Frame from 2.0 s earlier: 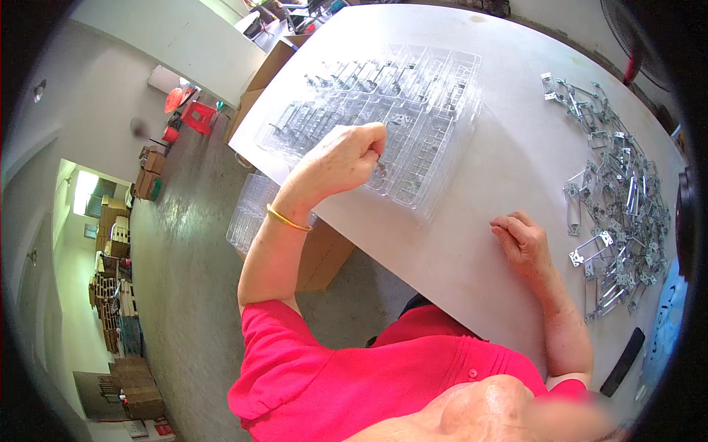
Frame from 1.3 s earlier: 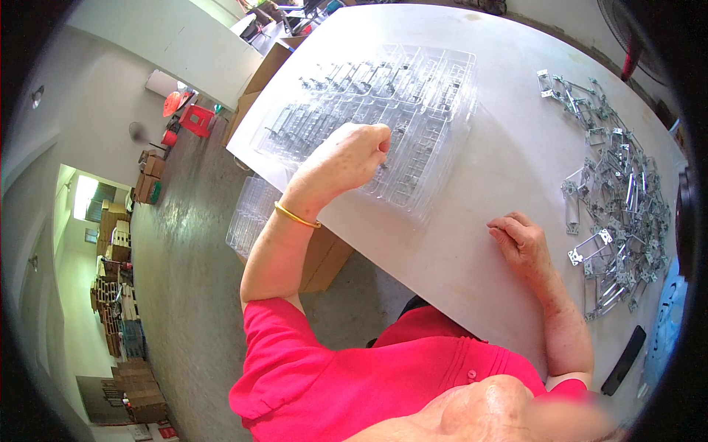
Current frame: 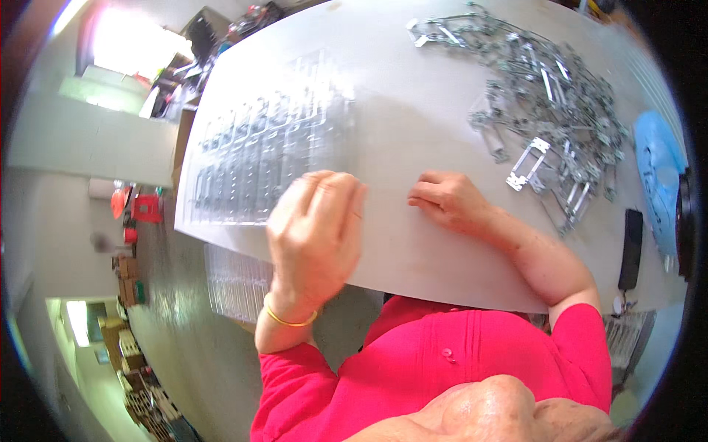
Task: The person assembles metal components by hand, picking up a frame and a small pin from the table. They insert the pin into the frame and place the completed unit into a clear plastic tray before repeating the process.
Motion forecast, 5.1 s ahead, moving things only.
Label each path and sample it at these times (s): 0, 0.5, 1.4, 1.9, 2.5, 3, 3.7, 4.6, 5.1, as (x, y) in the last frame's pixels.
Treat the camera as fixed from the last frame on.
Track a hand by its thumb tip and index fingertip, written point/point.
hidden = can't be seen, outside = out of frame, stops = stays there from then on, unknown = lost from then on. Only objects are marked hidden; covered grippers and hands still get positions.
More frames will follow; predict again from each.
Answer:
metal frame bracket: (485, 106) (485, 106) (493, 110) (409, 93) (430, 118) (470, 148) (477, 164) (482, 183) (483, 188)
small metal pin: hidden hidden hidden hidden hidden hidden hidden (508, 153) (492, 160)
left hand: (355, 185)/(352, 185) (467, 120)/(453, 113) (480, 114)/(476, 115) (402, 110)/(404, 113) (418, 133)/(419, 136) (451, 156)/(451, 160) (476, 189)/(470, 153) (472, 202)/(483, 166) (471, 204)/(486, 169)
right hand: (418, 205)/(420, 202) (411, 212)/(410, 208) (408, 211)/(401, 203) (422, 183)/(424, 179) (470, 117)/(475, 122) (493, 129)/(489, 132) (502, 147)/(499, 152) (513, 149)/(511, 144) (500, 157)/(499, 151)

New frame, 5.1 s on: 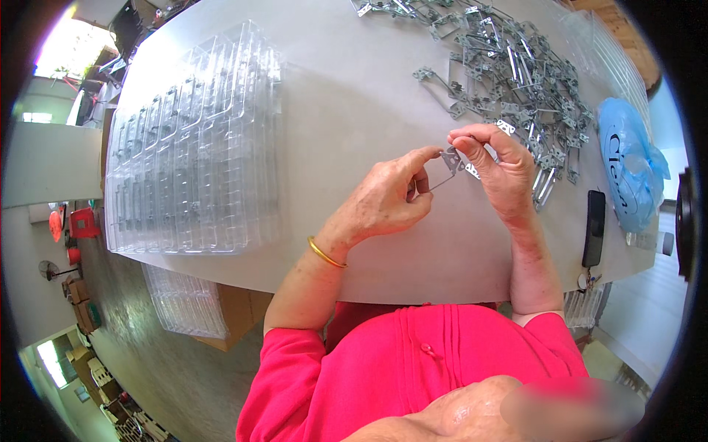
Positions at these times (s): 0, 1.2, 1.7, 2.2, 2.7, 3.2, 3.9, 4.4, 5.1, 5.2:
metal frame bracket: (437, 175) (438, 169) (418, 150) (423, 154) (425, 155) (427, 155) (423, 146) (434, 154) (433, 159) (432, 160)
small metal pin: (451, 147) (452, 142) (470, 129) (458, 140) (450, 142) (452, 144) (444, 140) (444, 136) hidden hidden
left hand: (425, 196)/(441, 155) (426, 195)/(438, 159) (417, 177)/(422, 139) (416, 178)/(423, 139) (417, 181)/(425, 142) (421, 184)/(429, 145) (415, 160)/(422, 125) (421, 168)/(432, 138) (427, 180)/(434, 143) (424, 181)/(431, 140)
right hand: (461, 143)/(459, 135) (460, 151)/(452, 129) (469, 139)/(470, 129) (464, 146)/(467, 134) (457, 151)/(461, 141) (456, 152)/(458, 133) (449, 153)/(454, 135) (452, 150)/(447, 124) (461, 144)/(463, 141) (457, 145)/(460, 141)

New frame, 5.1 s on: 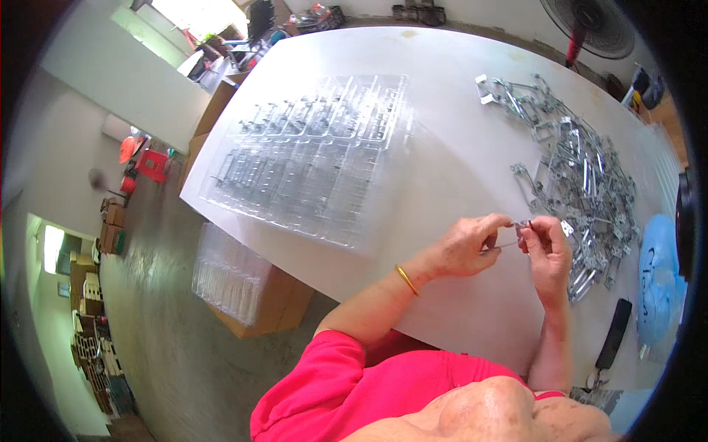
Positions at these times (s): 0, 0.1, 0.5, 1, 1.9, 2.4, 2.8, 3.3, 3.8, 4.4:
metal frame bracket: (506, 236) (504, 237) (518, 211) (491, 211) (495, 256) (495, 257) (487, 259) (489, 263) (487, 263) (482, 269)
small metal pin: hidden hidden hidden (527, 221) (528, 229) (525, 231) (511, 231) (515, 241) (517, 243) (511, 250)
left hand: (495, 252)/(510, 224) (493, 252)/(509, 221) (496, 231)/(492, 181) (486, 215)/(499, 189) (501, 235)/(515, 244) (502, 236)/(517, 246) (497, 238)/(513, 244) (503, 245)/(517, 248) (499, 245)/(510, 252) (495, 253)/(508, 262)
right hand: (529, 230)/(531, 228) (526, 229)/(529, 227) (551, 217)/(553, 217) (522, 227)/(522, 227) (534, 235)/(540, 228) (531, 237)/(534, 229) (521, 242)/(526, 233) (520, 248)/(525, 242) (527, 250)/(527, 244) (512, 251)/(518, 243)

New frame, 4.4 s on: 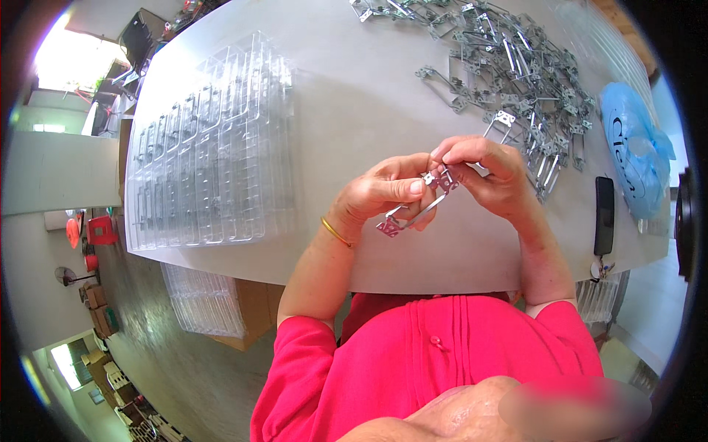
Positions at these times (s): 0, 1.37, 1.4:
left hand: (423, 180)/(449, 181) (413, 207)/(448, 196) (412, 208)/(446, 196)
right hand: (449, 167)/(451, 157) (445, 173)/(445, 169) (444, 174)/(444, 170)

